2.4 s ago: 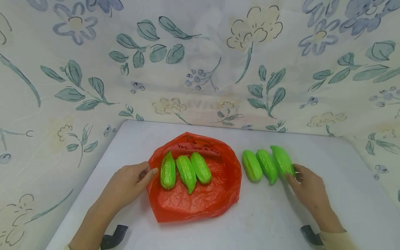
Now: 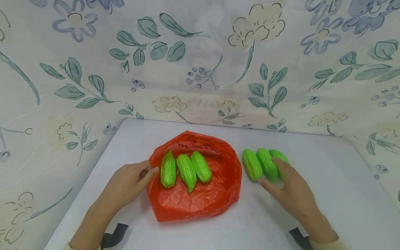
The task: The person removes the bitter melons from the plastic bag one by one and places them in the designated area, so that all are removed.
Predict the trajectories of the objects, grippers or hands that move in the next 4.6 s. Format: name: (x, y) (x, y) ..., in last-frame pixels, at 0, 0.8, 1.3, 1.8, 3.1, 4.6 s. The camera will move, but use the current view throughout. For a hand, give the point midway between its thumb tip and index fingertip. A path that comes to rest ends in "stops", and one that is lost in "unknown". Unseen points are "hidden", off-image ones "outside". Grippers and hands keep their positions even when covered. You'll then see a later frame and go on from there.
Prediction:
green bitter melon: (201, 167) (201, 167) (201, 167) (201, 167) (201, 165) (214, 163)
right hand: (254, 169) (215, 176) (199, 172) (195, 173) (198, 177) (212, 174)

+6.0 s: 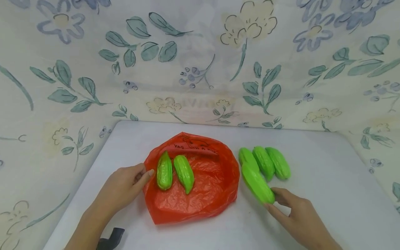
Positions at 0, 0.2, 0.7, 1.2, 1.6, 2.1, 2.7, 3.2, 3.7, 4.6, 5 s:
green bitter melon: (258, 183) (259, 188) (258, 196) stops
right hand: (254, 196) (255, 202) (254, 208) (254, 209) (254, 207) (254, 207) (253, 206) (252, 207) (252, 206) (236, 191) (213, 189)

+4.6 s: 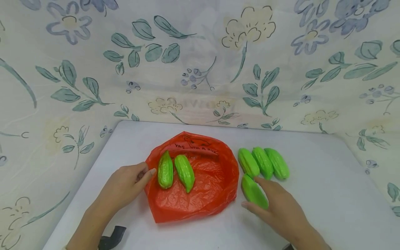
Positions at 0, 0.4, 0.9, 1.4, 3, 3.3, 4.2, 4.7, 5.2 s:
green bitter melon: (184, 172) (184, 172) (184, 172) (184, 172) (185, 169) (186, 169) (188, 172) (190, 173) (210, 171)
right hand: (236, 189) (214, 187) (186, 181) (176, 183) (181, 180) (183, 179) (186, 181) (189, 181) (210, 180)

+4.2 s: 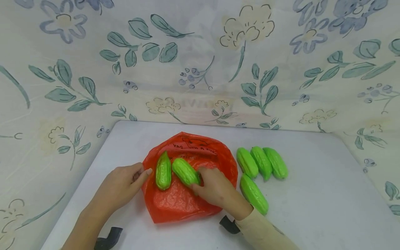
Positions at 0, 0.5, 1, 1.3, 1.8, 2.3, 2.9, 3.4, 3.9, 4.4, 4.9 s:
green bitter melon: (186, 173) (189, 173) (208, 172) (228, 174) (254, 182) (269, 186) (272, 189) (270, 191) stops
right hand: (184, 182) (188, 181) (208, 180) (227, 181) (252, 190) (265, 196) (269, 197) (268, 198) (267, 199) (264, 197) (259, 193)

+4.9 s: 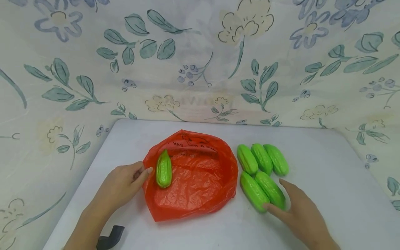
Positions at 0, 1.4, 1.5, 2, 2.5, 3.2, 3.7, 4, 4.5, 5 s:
green bitter melon: (164, 170) (164, 170) (164, 170) (164, 170) (163, 169) (163, 164) (163, 169) (165, 170) (170, 166) (178, 170)
right hand: (259, 191) (172, 172) (168, 170) (153, 177) (154, 176) (158, 175) (161, 178) (163, 177) (166, 171) (175, 174)

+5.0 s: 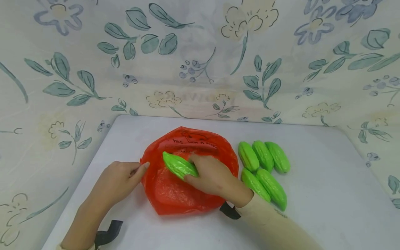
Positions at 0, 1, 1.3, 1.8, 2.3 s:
green bitter melon: (179, 167) (222, 171) (241, 173) (267, 173) hidden
right hand: (177, 171) (219, 174) (237, 175) (263, 176) unknown

